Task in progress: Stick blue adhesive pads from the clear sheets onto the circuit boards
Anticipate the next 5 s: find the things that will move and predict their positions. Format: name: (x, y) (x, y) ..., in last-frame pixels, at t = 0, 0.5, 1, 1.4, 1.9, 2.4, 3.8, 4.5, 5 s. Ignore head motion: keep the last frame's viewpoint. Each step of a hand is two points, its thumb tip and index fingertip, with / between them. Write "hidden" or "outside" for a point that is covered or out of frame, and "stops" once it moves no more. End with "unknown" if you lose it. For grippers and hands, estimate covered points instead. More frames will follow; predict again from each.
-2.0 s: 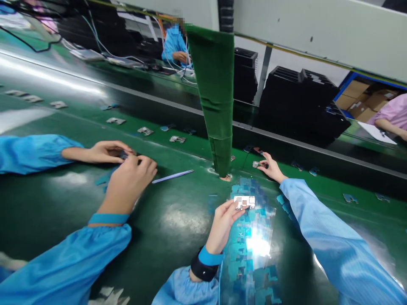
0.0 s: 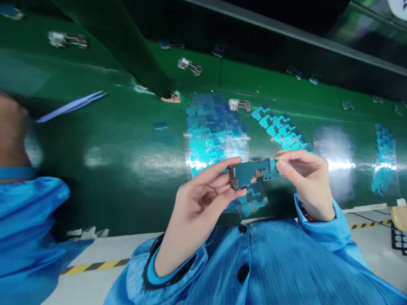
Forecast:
small circuit board: (251, 173) (247, 176) (244, 178) (243, 177) (242, 179) (242, 178) (238, 176) stops
blue adhesive pad: (249, 172) (245, 178) (243, 179) (244, 178) (244, 178) (243, 178) (241, 175) stops
left hand: (242, 184)/(242, 158) (243, 193)/(241, 163) (238, 191)/(239, 164) (242, 191)/(240, 164) (237, 190)/(238, 164) (240, 192)/(239, 164) (235, 189)/(237, 163) (235, 189)/(237, 161) (239, 187)/(235, 161)
right hand: (273, 166)/(277, 163) (270, 171)/(272, 169) (268, 170)/(270, 168) (268, 171)/(270, 168) (269, 170)/(272, 169) (269, 170)/(270, 169) (265, 167)/(266, 167) stops

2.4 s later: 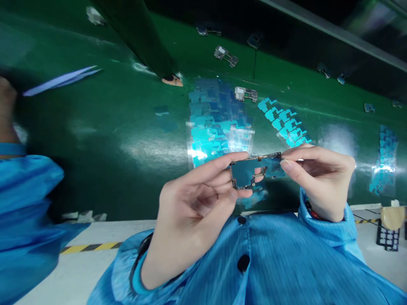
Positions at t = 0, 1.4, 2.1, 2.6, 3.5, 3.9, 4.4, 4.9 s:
small circuit board: (255, 170) (252, 167) (252, 167) (251, 166) (248, 165) (247, 157) (307, 64) (314, 69)
small circuit board: (226, 56) (226, 56) (226, 56) (226, 56) (226, 56) (226, 56) (226, 56) (203, 116)
blue adhesive pad: (252, 170) (249, 168) (249, 168) (249, 166) (248, 165) (247, 157) (307, 64) (314, 69)
left hand: (249, 184)/(249, 156) (244, 181)/(249, 154) (244, 181)/(248, 152) (248, 180)/(244, 152) (249, 167)/(239, 162) (246, 162)/(234, 157) (210, 148)/(207, 134) (196, 152)/(201, 146)
right hand: (279, 164)/(281, 163) (275, 161)/(277, 160) (276, 161)/(277, 159) (275, 161)/(277, 158) (265, 165)/(266, 160) (270, 154)/(274, 145) (304, 70)/(304, 86) unknown

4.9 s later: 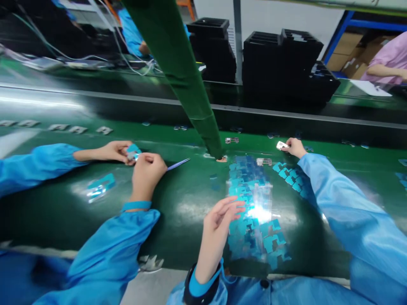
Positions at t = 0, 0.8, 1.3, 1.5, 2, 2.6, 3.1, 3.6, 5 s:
small circuit board: (299, 149) (313, 161) stops
small circuit board: (261, 166) (229, 205) (253, 245) (253, 242) (251, 247) (248, 260) (262, 226) (265, 210) (266, 214)
blue adhesive pad: (299, 149) (313, 161) stops
blue adhesive pad: hidden hidden hidden hidden (269, 213) (268, 211) (277, 202) (270, 210) (265, 216)
left hand: (237, 203)/(239, 199) (226, 208)/(226, 204) (264, 216)/(260, 230) (265, 214)/(258, 231) (256, 219)/(255, 229) (257, 222)/(252, 231) (258, 212)/(257, 212) (261, 211)/(258, 200) (263, 226)/(259, 204)

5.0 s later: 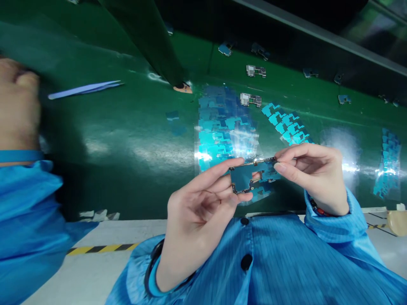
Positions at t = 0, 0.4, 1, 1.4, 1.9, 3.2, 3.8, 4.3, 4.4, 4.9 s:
small circuit board: (253, 175) (254, 175) (254, 174) (254, 174) (255, 172) (258, 168) hidden (322, 173) (285, 142) (317, 96)
small circuit board: (256, 71) (256, 71) (256, 71) (256, 71) (256, 71) (256, 71) (256, 71) (256, 71) (256, 71) (294, 86)
blue adhesive pad: (251, 175) (251, 176) (251, 175) (251, 175) (253, 172) (258, 167) hidden (322, 175) (285, 143) (317, 96)
left hand: (247, 189)/(244, 159) (246, 189)/(244, 159) (247, 188)/(244, 159) (247, 189)/(244, 160) (249, 180)/(245, 160) (242, 173)/(236, 157) (280, 199)/(267, 209) (279, 188)/(265, 184) (272, 178)/(258, 165) (263, 180)/(255, 169)
right hand: (273, 168)/(279, 166) (273, 168)/(280, 167) (272, 167)/(279, 166) (273, 167)/(280, 167) (273, 169)/(278, 167) (273, 169)/(273, 168) (259, 156)/(263, 162) (257, 145)/(264, 152) (263, 123)/(267, 130) (287, 87)/(290, 84)

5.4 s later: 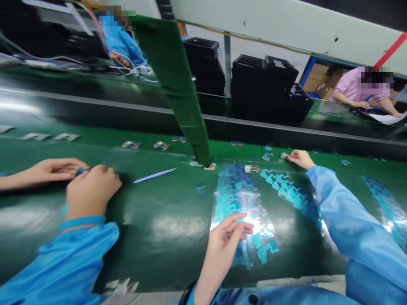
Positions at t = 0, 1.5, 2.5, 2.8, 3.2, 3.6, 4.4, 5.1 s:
small circuit board: (286, 157) (246, 286) (236, 267) (231, 274) (230, 302) (235, 299) (224, 259) (259, 226)
blue adhesive pad: hidden hidden (250, 230) (258, 247) (255, 243) (252, 238) (261, 219) (265, 225)
left hand: (247, 220)/(247, 217) (260, 237)/(259, 248) (245, 224)/(248, 238) (242, 227)/(242, 242) (243, 239)/(241, 252) (245, 247)/(248, 268) (229, 233)/(233, 247) (253, 226)/(246, 222)
right hand: (288, 156)/(289, 154) (270, 238)/(264, 231) (255, 241)/(248, 232) (270, 214)/(263, 221) (268, 231)/(262, 231) (272, 231)/(267, 225) (273, 219)/(272, 221) (277, 221)/(279, 221)

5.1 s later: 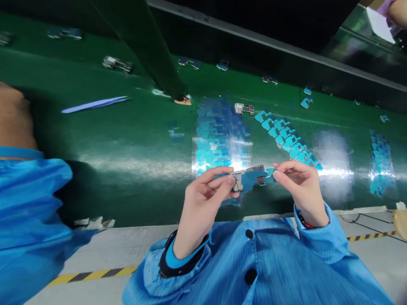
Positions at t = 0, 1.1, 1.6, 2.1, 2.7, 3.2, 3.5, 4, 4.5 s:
small circuit board: (248, 178) (247, 184) (246, 185) (246, 184) (247, 182) (244, 182) (243, 179) (252, 129) hidden
blue adhesive pad: (256, 178) (247, 185) (246, 185) (246, 185) (246, 182) (244, 182) (243, 179) (252, 129) hidden
left hand: (240, 179)/(232, 172) (232, 197)/(235, 173) (232, 198)/(234, 174) (232, 197)/(234, 173) (240, 193)/(234, 174) (242, 186)/(233, 179) (243, 184)/(233, 177) (225, 172)/(215, 154) (198, 172)/(200, 165)
right hand: (271, 175)/(275, 174) (268, 180)/(272, 179) (266, 180)/(271, 179) (266, 179)/(270, 179) (266, 180)/(270, 180) (263, 181)/(266, 181) (261, 172)/(265, 174) (259, 128)/(263, 139) (234, 87)/(238, 80)

